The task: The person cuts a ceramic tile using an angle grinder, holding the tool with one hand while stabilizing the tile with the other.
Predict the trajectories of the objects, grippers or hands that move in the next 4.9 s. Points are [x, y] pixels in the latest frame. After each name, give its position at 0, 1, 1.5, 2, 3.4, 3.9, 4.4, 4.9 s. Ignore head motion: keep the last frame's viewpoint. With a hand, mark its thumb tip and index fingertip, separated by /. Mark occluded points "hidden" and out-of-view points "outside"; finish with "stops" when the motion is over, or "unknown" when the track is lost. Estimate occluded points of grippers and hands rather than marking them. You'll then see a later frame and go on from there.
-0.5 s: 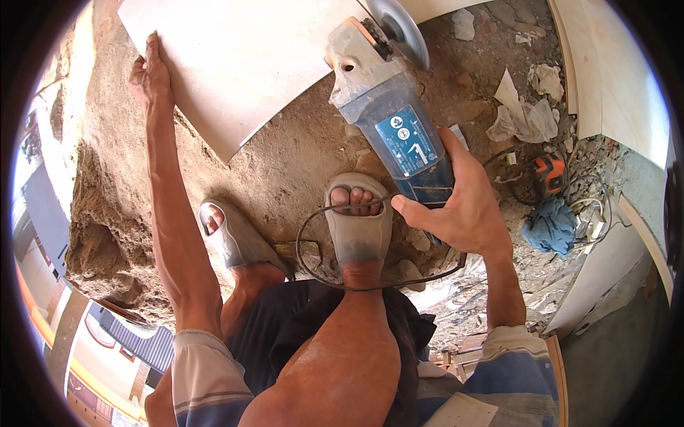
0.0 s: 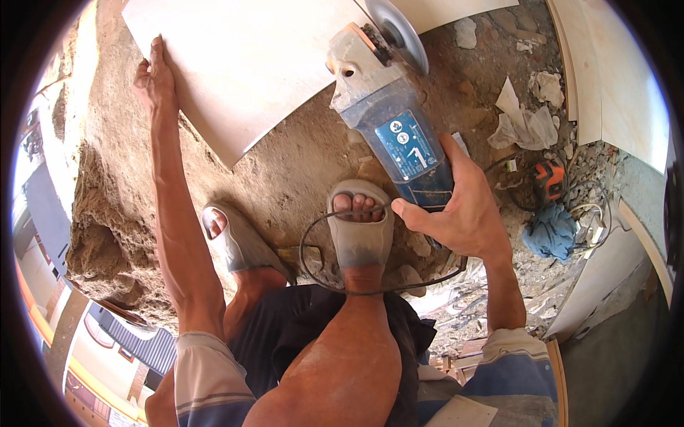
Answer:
blue and grey angle grinder: [389, 117] [336, 47] [313, 24] [306, 15] [317, 29] [325, 36] [331, 46] [341, 59]
left hand: [162, 39]/[146, 63] [158, 44]/[165, 59] stops
right hand: [398, 204]/[415, 150] [358, 136]/[379, 90] [333, 106]/[358, 63] [325, 98]/[349, 57] [338, 112]/[356, 67] [345, 119]/[362, 73] [353, 129]/[371, 80] [360, 140]/[379, 95]

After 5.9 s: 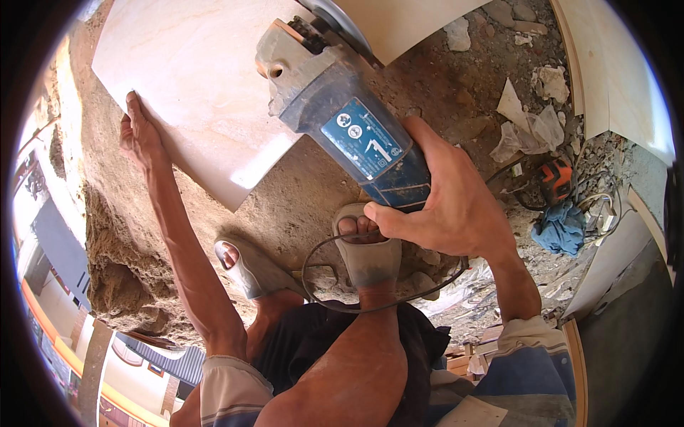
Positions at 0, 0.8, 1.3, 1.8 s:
blue and grey angle grinder: [344, 117] [366, 137] [403, 194] [405, 153]
left hand: [133, 93]/[145, 101] [132, 90]/[145, 101] [118, 128]/[133, 122] [398, 208]/[409, 152]
right hand: [375, 211]/[392, 153] [392, 228]/[406, 168] [411, 292]/[432, 225] [380, 263]/[429, 196]

